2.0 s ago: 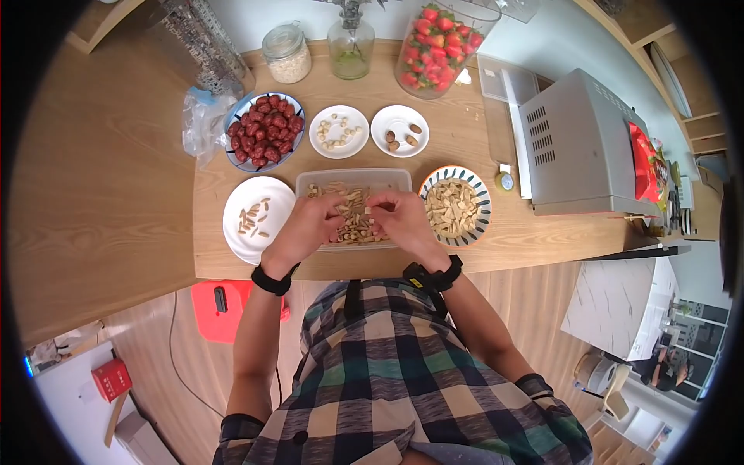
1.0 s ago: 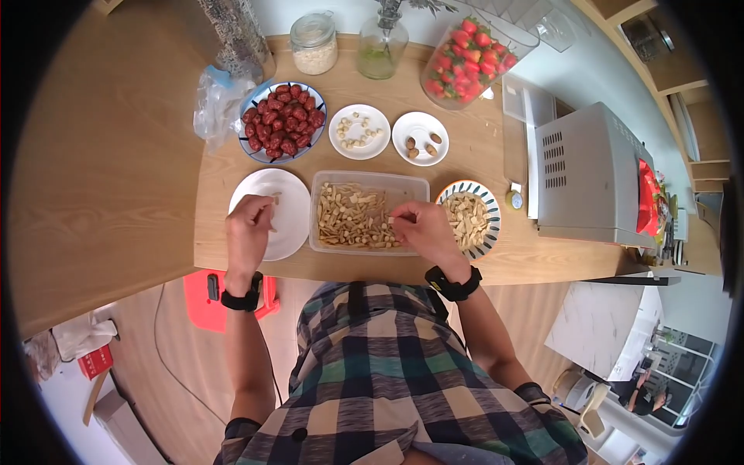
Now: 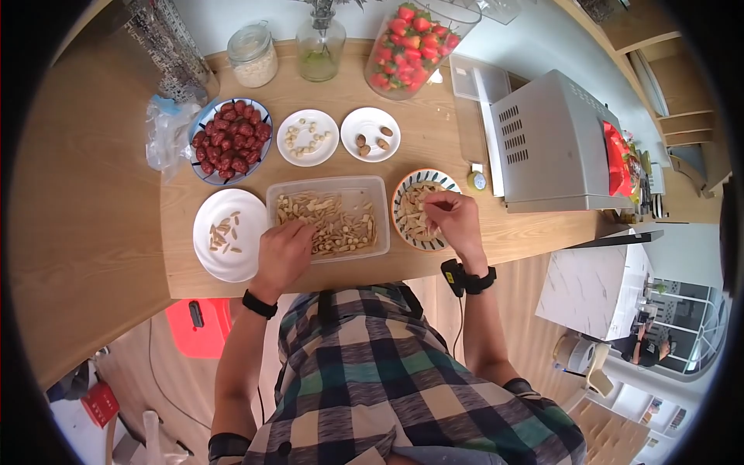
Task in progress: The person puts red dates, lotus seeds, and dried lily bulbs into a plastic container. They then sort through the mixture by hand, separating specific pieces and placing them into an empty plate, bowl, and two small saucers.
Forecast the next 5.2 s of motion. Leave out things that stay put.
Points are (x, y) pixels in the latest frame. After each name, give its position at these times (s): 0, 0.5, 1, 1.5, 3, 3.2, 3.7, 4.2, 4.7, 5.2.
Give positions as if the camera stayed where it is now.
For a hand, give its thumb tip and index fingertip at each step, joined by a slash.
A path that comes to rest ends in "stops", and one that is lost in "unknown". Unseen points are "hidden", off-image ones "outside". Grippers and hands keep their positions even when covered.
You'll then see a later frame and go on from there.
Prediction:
pale dried slice: hidden hidden hidden hidden hidden (320, 199) (355, 196) (443, 209) hidden hidden
left hand: (309, 236)/(312, 233) (309, 238)/(311, 233) (341, 223)/(349, 215) (338, 220)/(337, 219) (322, 215)/(325, 211) (308, 213)/(307, 211) (352, 207)/(353, 214) (438, 206)/(433, 203) (273, 219)/(272, 217) (223, 236)/(224, 224)
right hand: (426, 206)/(423, 203) (356, 212)/(348, 204) (381, 222)/(380, 218) (384, 220)/(382, 220) (387, 226)/(386, 222) (387, 235)/(387, 232) (387, 235)/(387, 233) (386, 239)/(379, 228) (385, 238)/(375, 233) (387, 240)/(374, 238)

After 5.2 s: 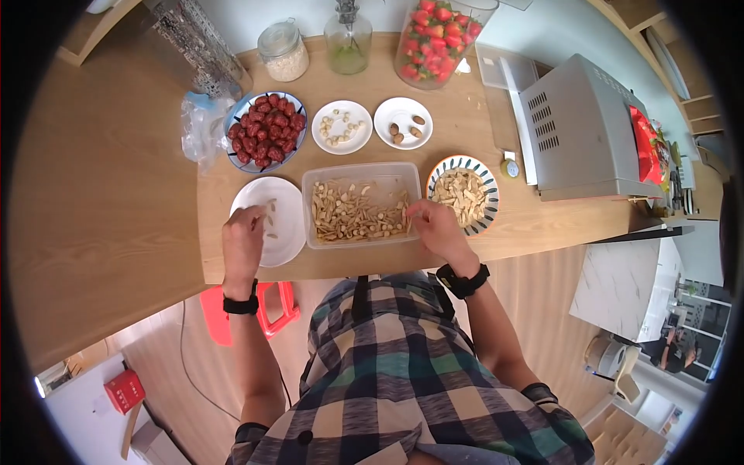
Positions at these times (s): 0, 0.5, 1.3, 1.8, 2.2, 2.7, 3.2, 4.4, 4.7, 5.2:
pale dried slice: hidden hidden hidden (377, 187) (460, 174) hidden hidden hidden hidden hidden
pale dried slice: hidden hidden hidden hidden hidden hidden hidden (372, 215) (395, 201) (473, 185)
left hand: (259, 220)/(260, 209) (386, 229)/(396, 226) (370, 218)/(370, 214) (360, 182)/(360, 184) (453, 178)/(451, 176) (342, 224)/(344, 221) stops
right hand: (421, 224)/(409, 223) (419, 215)/(411, 213) (419, 215)/(410, 212) (417, 216)/(410, 213) (414, 219)/(407, 217) (413, 218)/(405, 213) (391, 223)/(386, 222) (383, 215)/(383, 210) (402, 203)/(396, 203) (477, 195)/(476, 198)

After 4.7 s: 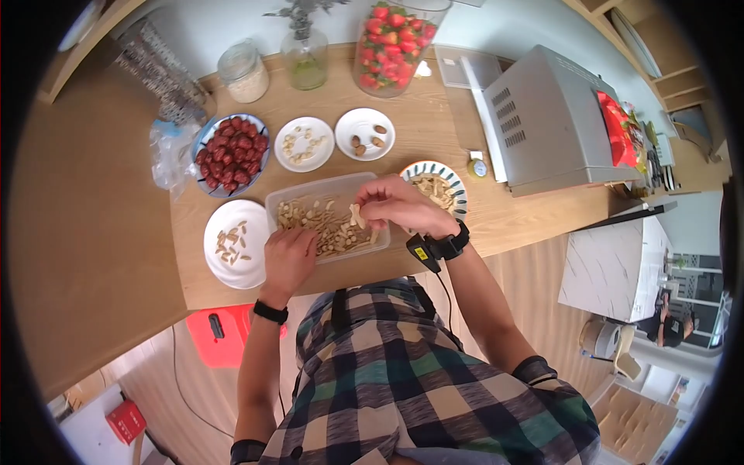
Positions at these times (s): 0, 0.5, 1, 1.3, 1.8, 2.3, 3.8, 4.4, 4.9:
pale dried slice: (357, 215) (438, 190) hidden hidden hidden hidden hidden hidden hidden
left hand: (314, 239)/(312, 240) (314, 239)/(314, 237) (312, 239)/(312, 237) (314, 239)/(314, 238) (375, 237)/(364, 228) (369, 223)/(358, 226) (361, 232)/(370, 227) (355, 227)/(361, 220) (356, 229)/(360, 226)
right hand: (364, 217)/(358, 217) (442, 199)/(441, 202) (410, 211)/(410, 208) (391, 225)/(390, 223) (389, 227)/(392, 224) (391, 227)/(393, 225) (447, 196)/(445, 190) (391, 230)/(390, 225) unknown

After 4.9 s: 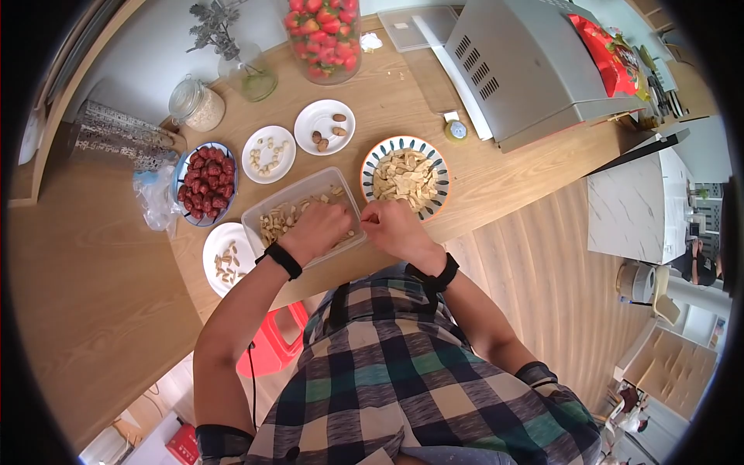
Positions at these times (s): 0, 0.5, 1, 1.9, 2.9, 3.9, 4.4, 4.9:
pale dried slice: hidden (320, 210) (314, 218) (414, 176) hidden hidden hidden hidden
left hand: (335, 226)/(338, 222) (317, 211)/(315, 214) (305, 212)/(308, 215) (295, 240)/(298, 230) (317, 226)/(324, 220) (310, 233)/(311, 228) (330, 245)/(336, 245) (323, 241)/(331, 234)

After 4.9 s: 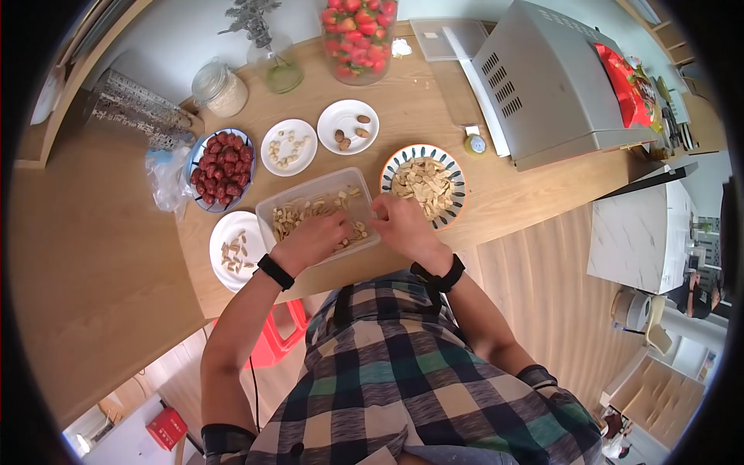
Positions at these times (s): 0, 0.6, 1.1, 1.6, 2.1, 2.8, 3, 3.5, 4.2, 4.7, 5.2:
left hand: (336, 239)/(345, 233) (312, 213)/(310, 206) (276, 165)/(278, 161) (333, 215)/(341, 212) (342, 245)/(347, 240) (328, 213)/(325, 208) (285, 172)/(282, 170) (272, 163)/(273, 161) (322, 253)/(330, 252) (319, 250)/(323, 246) (284, 185)/(287, 178)

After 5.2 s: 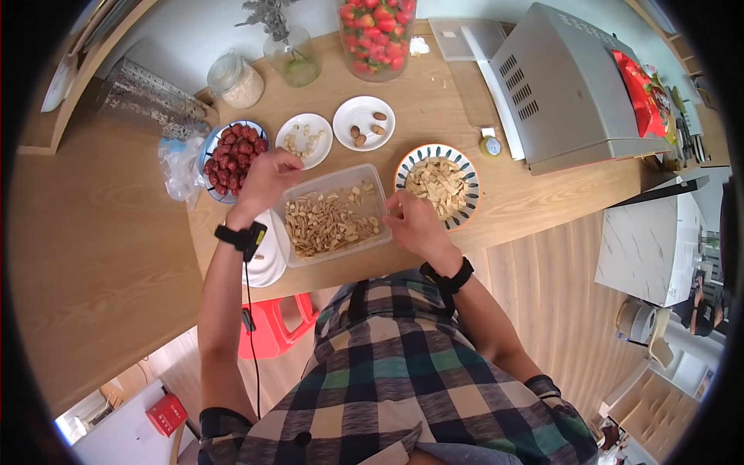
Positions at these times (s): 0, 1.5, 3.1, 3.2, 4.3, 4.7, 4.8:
left hand: (298, 179)/(301, 172) (314, 232)/(316, 230) (237, 252)/(234, 244) (234, 253)/(232, 245) (317, 228)/(321, 221) (308, 234)/(318, 223) (313, 239)/(322, 227)
right hand: (387, 217)/(391, 208) (385, 219)/(392, 211) (386, 218)/(391, 208) (386, 218)/(391, 208) (436, 198)/(438, 195) (405, 201)/(405, 196) (391, 212)/(389, 208)

